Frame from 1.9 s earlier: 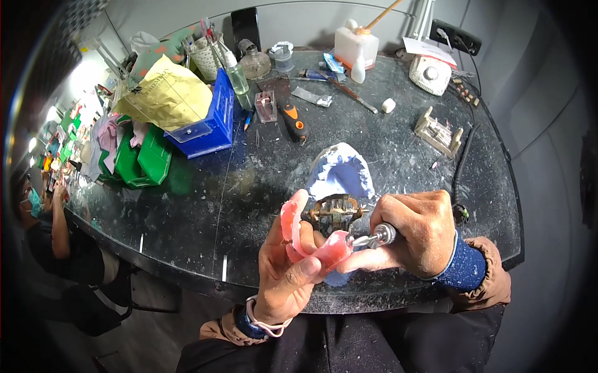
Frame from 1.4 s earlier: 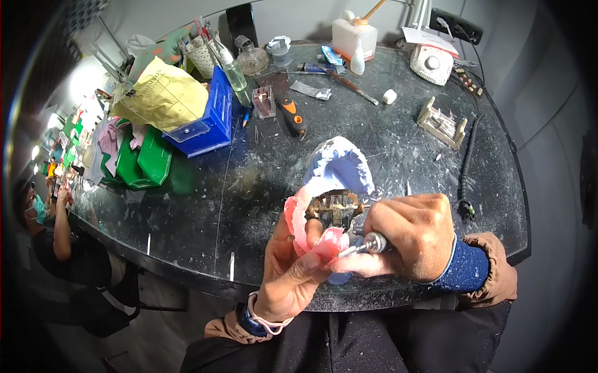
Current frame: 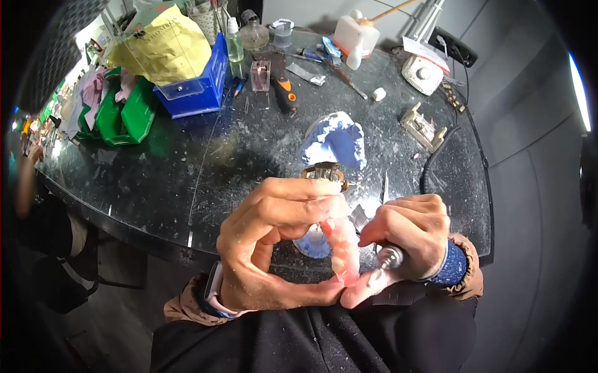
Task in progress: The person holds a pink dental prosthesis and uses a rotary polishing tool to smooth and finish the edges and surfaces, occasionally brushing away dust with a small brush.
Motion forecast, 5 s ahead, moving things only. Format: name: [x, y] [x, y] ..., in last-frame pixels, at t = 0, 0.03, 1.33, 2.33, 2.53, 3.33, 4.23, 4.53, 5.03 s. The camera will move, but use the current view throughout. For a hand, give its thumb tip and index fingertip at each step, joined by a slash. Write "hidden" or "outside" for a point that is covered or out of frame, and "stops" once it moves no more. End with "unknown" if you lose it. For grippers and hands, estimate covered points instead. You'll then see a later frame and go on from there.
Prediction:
pink dental prosthesis: [340, 239] [339, 237] [331, 228] [331, 223] [332, 222] [334, 220] [338, 222] [335, 221] [331, 225]
rotary polishing handpiece: [394, 252] [393, 248] [387, 227] [390, 221] [392, 218] [395, 206] [400, 206] [398, 207] [392, 205]
left hand: [341, 287]/[322, 202] [342, 286]/[320, 205] [331, 256]/[314, 205] [332, 251]/[317, 204] [329, 250]/[322, 204] [326, 249]/[326, 201] [328, 251]/[328, 203] stops
right hand: [346, 299]/[382, 243] [342, 299]/[381, 245] [332, 268]/[380, 226] [346, 252]/[377, 217] [346, 248]/[384, 214] [381, 223]/[385, 207] [385, 221]/[394, 208] [386, 221]/[393, 209] [359, 226]/[383, 207]

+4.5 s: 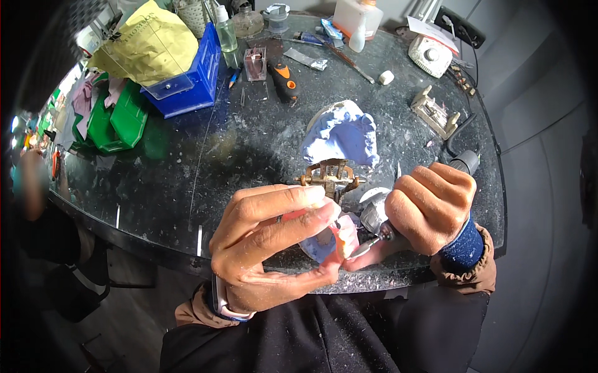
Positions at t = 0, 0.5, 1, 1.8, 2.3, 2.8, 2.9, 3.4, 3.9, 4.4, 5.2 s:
pink dental prosthesis: [342, 229] [338, 234] [331, 236] [327, 229] [331, 225] [333, 226] [335, 226] [336, 230] [342, 226] [340, 225] [340, 235]
rotary polishing handpiece: [413, 207] [406, 205] [402, 207] [399, 209] [401, 204] [402, 202] [403, 203] [401, 205] [410, 235] [420, 224] [406, 214]
left hand: [336, 260]/[333, 210] [340, 259]/[331, 217] [341, 264]/[323, 232] [337, 259]/[320, 217] [329, 249]/[324, 204] [326, 248]/[322, 204] [323, 252]/[318, 202] [329, 257]/[317, 209] [341, 248]/[327, 213] [343, 260]/[321, 208] [338, 260]/[323, 211]
right hand: [399, 223]/[408, 210] [370, 229]/[397, 208] [353, 251]/[392, 211] [341, 248]/[391, 215] [345, 263]/[399, 215] [344, 258]/[400, 212] [346, 249]/[401, 214] [352, 244]/[391, 212] [358, 253]/[360, 214] [369, 247]/[366, 221] [354, 269]/[398, 218]

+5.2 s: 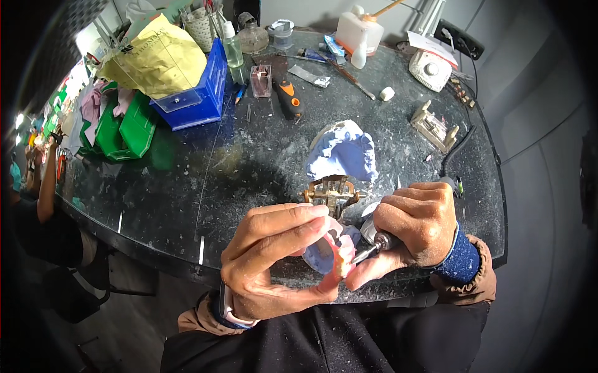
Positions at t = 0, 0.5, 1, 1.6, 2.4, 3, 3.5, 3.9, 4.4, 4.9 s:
pink dental prosthesis: [340, 246] [340, 249] [338, 248] [337, 249] [330, 247] [330, 244] [329, 243] [348, 246] [330, 280] [331, 281]
rotary polishing handpiece: [404, 226] [400, 226] [402, 222] [405, 221] [396, 219] [396, 217] [396, 219] [398, 254] [411, 256] [403, 233]
left hand: [339, 270]/[324, 223] [342, 267]/[326, 230] [339, 267]/[327, 229] [339, 268]/[327, 231] [337, 270]/[319, 235] [334, 267]/[322, 233] [334, 264]/[315, 230] [345, 255]/[345, 245] [335, 285]/[317, 243] [326, 270]/[333, 245]
right hand: [354, 278]/[396, 229] [350, 289]/[399, 231] [354, 269]/[394, 227] [354, 276]/[399, 229] [351, 267]/[389, 218] [349, 262]/[387, 219] [346, 265]/[391, 227] [350, 267]/[357, 232] [359, 309]/[377, 242] [357, 301]/[387, 242]

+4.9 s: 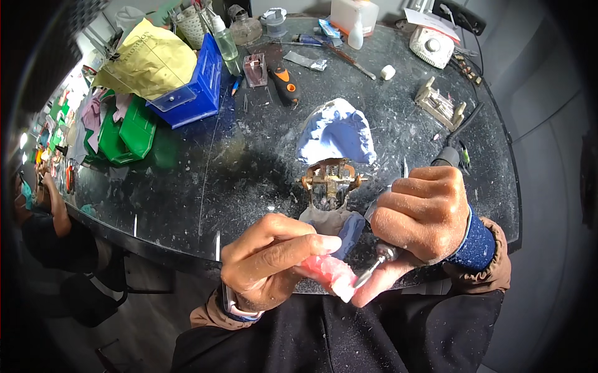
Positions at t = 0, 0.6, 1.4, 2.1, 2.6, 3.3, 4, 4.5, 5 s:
pink dental prosthesis: [330, 273] [331, 271] [364, 255] [339, 151] [348, 159] [347, 166] [347, 159] [337, 163] [323, 170]
rotary polishing handpiece: [408, 219] [413, 222] [448, 249] [418, 182] [421, 170] [423, 175] [416, 161] [412, 175] [396, 176]
dental articulator with blue plaster casts: [332, 178] [332, 178] [332, 178] [332, 182] [337, 191] [342, 195] [343, 191] [329, 193] [313, 200]
left hand: [325, 261]/[330, 234] [333, 262]/[326, 240] [320, 290]/[319, 267] [297, 103]/[342, 127] [346, 171]/[359, 136] [332, 195]/[352, 140] [330, 208]/[350, 126] [324, 167]/[347, 141] [324, 145]/[336, 158]
right hand: [360, 293]/[390, 229] [362, 301]/[396, 232] [373, 243]/[375, 207] [359, 161]/[373, 127] [353, 172]/[375, 135] [362, 188]/[388, 164] [360, 194]/[378, 141] [355, 203]/[370, 162] [349, 205]/[358, 156]

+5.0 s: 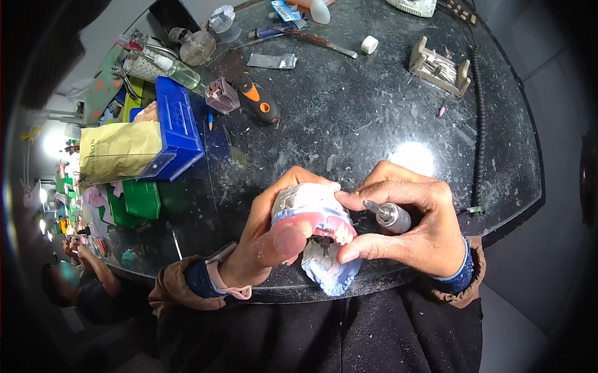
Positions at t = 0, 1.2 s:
pink dental prosthesis: [314, 229] [335, 231]
rotary polishing handpiece: [392, 217] [405, 212]
dental articulator with blue plaster casts: [318, 235] [336, 232]
left hand: [303, 232]/[331, 188] [330, 265]/[331, 161]
right hand: [346, 257]/[349, 203] [361, 272]/[362, 179]

